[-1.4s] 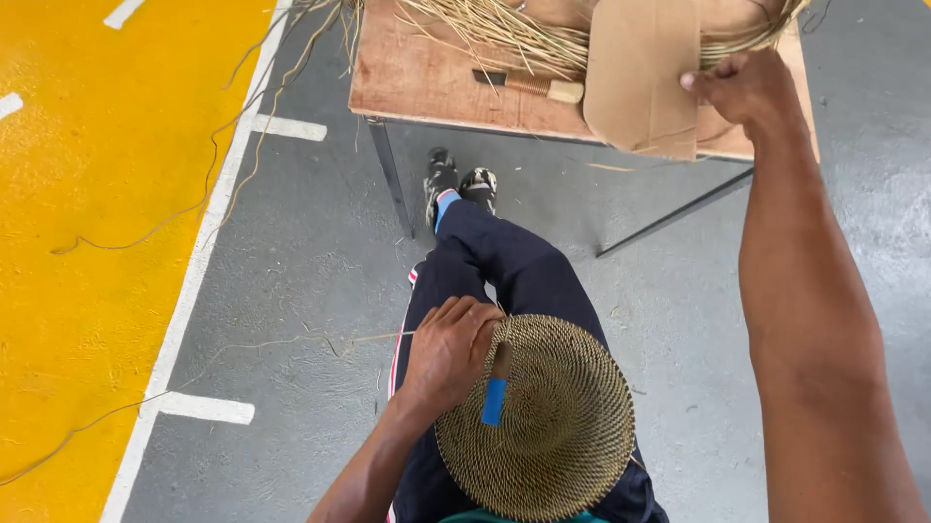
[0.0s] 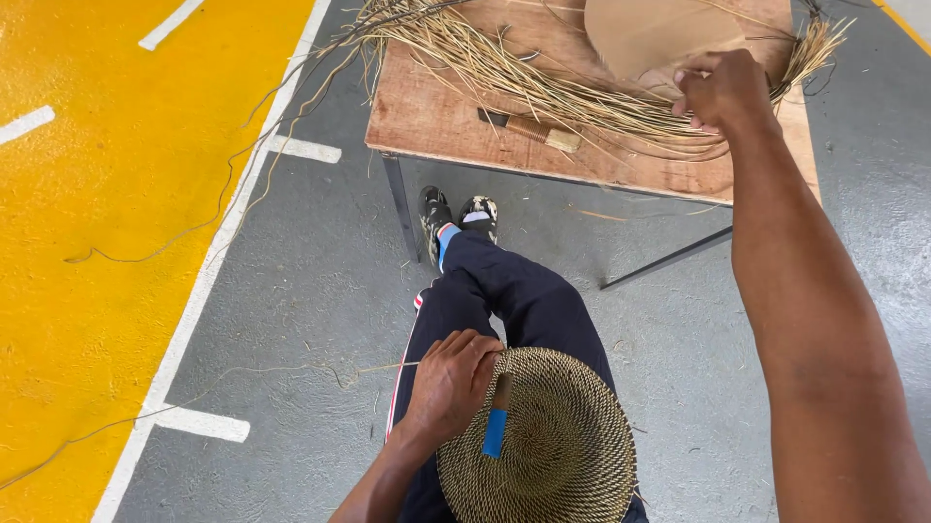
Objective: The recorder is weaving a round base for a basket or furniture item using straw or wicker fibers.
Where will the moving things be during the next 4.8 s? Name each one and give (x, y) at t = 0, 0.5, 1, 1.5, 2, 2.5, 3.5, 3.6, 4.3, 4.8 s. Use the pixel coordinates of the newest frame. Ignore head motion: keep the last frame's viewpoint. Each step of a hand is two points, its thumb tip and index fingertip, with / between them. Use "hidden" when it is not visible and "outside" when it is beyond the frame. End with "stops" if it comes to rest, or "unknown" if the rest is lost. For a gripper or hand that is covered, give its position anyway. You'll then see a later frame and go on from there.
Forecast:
wooden-handled knife: (529, 128) (517, 124) (612, 69) (677, 115) (710, 130) (689, 148) (710, 123) (737, 102) (638, 119) (701, 180)
round woven basket base: (537, 443) (528, 447) (523, 443) (520, 432) (525, 427) (525, 434) (519, 425) (517, 426) (514, 432) (544, 436)
left hand: (492, 353)/(495, 351) (488, 354)/(491, 344) (469, 347)/(469, 341) (462, 350)/(460, 338) (464, 344)/(462, 330) (468, 337)/(460, 326) (458, 336)/(449, 326) (458, 334)/(453, 326) (464, 336)/(460, 327) (594, 240)/(576, 252)
right hand: (680, 76)/(685, 78) (532, 148)/(535, 122) (610, 98)/(615, 69) (653, 128)/(674, 126) (677, 162)/(679, 159) (656, 163)/(656, 156) (673, 140)/(677, 123) (696, 108)/(689, 111) (614, 129)/(622, 118) (666, 188)/(663, 183)

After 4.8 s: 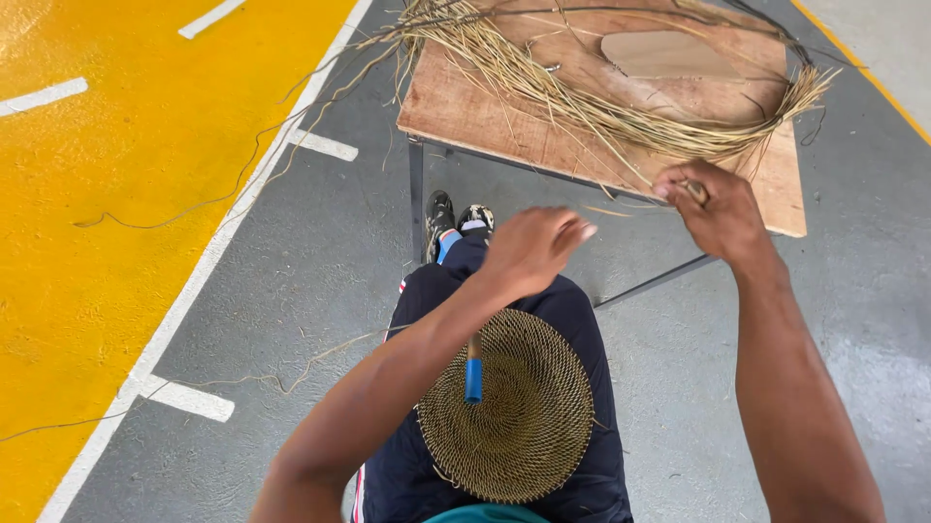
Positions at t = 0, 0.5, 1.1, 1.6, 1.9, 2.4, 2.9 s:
wooden-handled knife: (694, 189) (736, 211) (716, 148) (646, 229) (582, 334) (700, 366) (613, 392)
single long straw strand: (604, 142) (623, 104) (268, 161) (328, 260) (385, 250) (388, 308) (430, 386)
left hand: (592, 229)/(575, 243) (585, 38)/(584, 50) (8, 217)/(33, 218) (196, 223)/(204, 242) (274, 206)/(274, 223) (34, 272)/(54, 267) (588, 413)/(581, 387)
right hand: (661, 189)/(659, 185) (703, 207)/(700, 203) (698, 144)/(704, 142) (586, 215)/(573, 196) (541, 334)/(525, 324) (673, 369)/(671, 367) (574, 401)/(565, 396)

